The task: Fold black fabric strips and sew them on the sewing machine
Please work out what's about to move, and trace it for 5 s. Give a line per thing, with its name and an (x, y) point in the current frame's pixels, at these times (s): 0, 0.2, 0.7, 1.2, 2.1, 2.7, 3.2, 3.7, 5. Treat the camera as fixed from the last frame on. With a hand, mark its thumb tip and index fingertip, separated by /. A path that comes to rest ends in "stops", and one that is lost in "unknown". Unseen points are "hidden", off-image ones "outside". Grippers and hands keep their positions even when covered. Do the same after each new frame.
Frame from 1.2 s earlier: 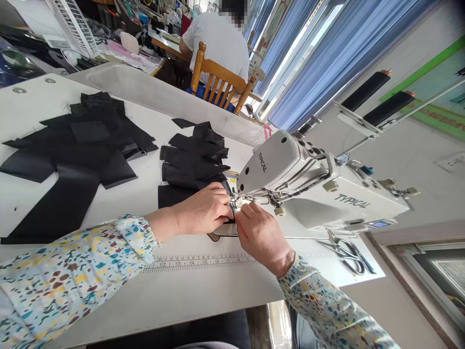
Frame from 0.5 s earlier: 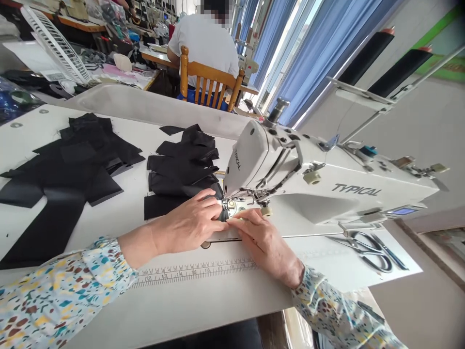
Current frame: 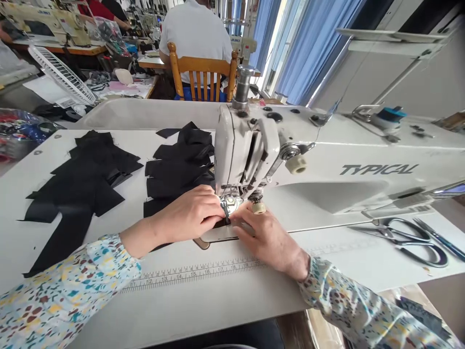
right hand: (236, 225)/(230, 222) (233, 225)/(235, 225) (229, 224)/(232, 225) (236, 219)/(235, 225) (236, 218)/(234, 224) (236, 217)/(235, 224) (235, 216)/(234, 223) (232, 222)/(234, 224) (240, 221)/(233, 225)

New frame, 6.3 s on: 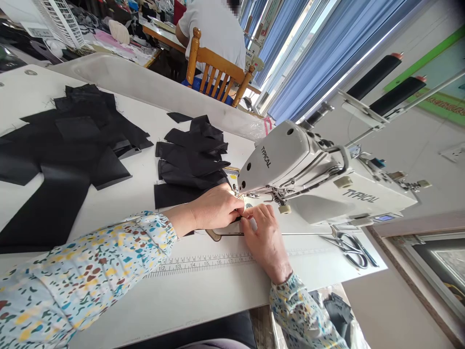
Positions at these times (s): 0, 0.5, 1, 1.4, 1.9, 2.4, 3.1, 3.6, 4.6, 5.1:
left hand: (238, 209)/(235, 217) (231, 211)/(235, 214) (227, 211)/(235, 218) (226, 212)/(232, 220) (226, 214)/(239, 222) (231, 218)/(239, 225) (237, 207)/(242, 215) stops
right hand: (247, 218)/(243, 220) (246, 218)/(243, 223) (244, 217)/(243, 222) (244, 216)/(241, 222) (253, 219)/(243, 220) (255, 226)/(240, 220) (245, 224)/(245, 222) (245, 219)/(245, 221) (248, 216)/(245, 221) (249, 215)/(246, 220)

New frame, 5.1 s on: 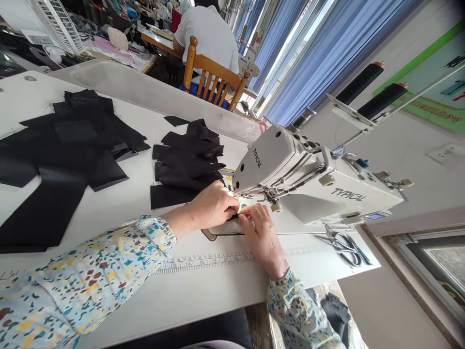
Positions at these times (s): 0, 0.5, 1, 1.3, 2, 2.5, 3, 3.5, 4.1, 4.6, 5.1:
left hand: (235, 206)/(231, 215) (231, 210)/(232, 215) (229, 211)/(230, 218) (227, 215)/(230, 221) (224, 223)/(233, 228) (227, 227)/(241, 233) (230, 213)/(240, 215) (231, 215)/(237, 220) (225, 208)/(236, 211) (231, 206)/(233, 214) (231, 209)/(235, 214)
right hand: (244, 215)/(241, 220) (243, 217)/(240, 222) (242, 217)/(239, 222) (240, 217)/(237, 221) (246, 220)/(239, 222) (249, 220)/(233, 215) (249, 227)/(234, 217) (249, 219)/(239, 217) (243, 217)/(243, 222) stops

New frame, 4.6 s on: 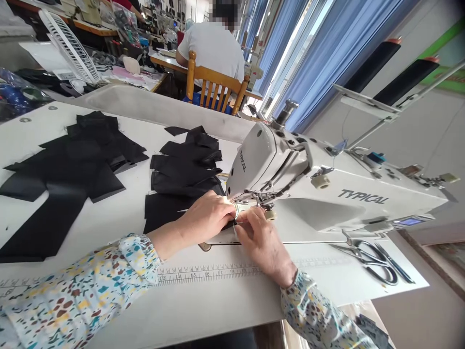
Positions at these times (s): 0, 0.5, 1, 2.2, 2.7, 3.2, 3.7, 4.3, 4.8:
left hand: (229, 212)/(231, 221) (229, 215)/(232, 222) (231, 215)/(231, 224) (227, 218)/(233, 223) (229, 214)/(232, 224) (228, 216)/(232, 222) (216, 212)/(224, 221) (214, 216)/(225, 224) (235, 218)/(226, 217)

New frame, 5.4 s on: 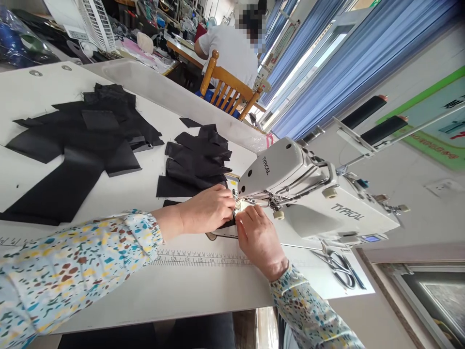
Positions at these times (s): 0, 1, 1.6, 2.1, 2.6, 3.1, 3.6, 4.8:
left hand: (230, 213)/(225, 223) (222, 217)/(234, 224) (225, 216)/(234, 223) (227, 213)/(234, 216) (231, 213)/(236, 216) (233, 216)/(239, 217) (234, 211)/(236, 213) (226, 213)/(238, 218)
right hand: (242, 220)/(238, 226) (251, 226)/(240, 227) (249, 233)/(236, 219) (249, 233)/(238, 221) (248, 235)/(237, 222) (248, 236)/(237, 220) (248, 236)/(237, 221) (252, 228)/(240, 221)

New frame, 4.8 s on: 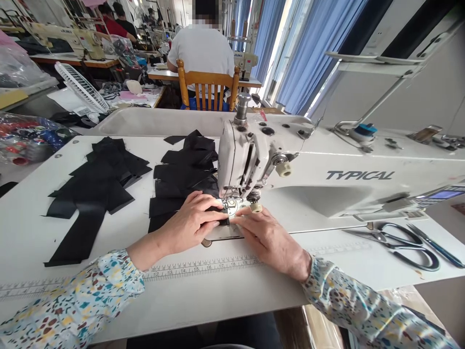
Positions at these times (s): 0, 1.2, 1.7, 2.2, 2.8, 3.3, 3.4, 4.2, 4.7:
left hand: (215, 217)/(231, 219) (213, 214)/(231, 219) (218, 214)/(230, 219) (224, 214)/(227, 220) (226, 218)/(228, 222) (219, 216)/(230, 222) (220, 216)/(230, 221) (218, 220)/(228, 227) (214, 219)/(223, 227)
right hand: (245, 226)/(231, 221) (235, 227)/(232, 224) (235, 218)/(234, 225) (235, 217)/(237, 226) (236, 219)/(229, 223) (239, 222)/(227, 224) (238, 222)/(229, 224) (236, 220)/(223, 219) (241, 234)/(225, 225)

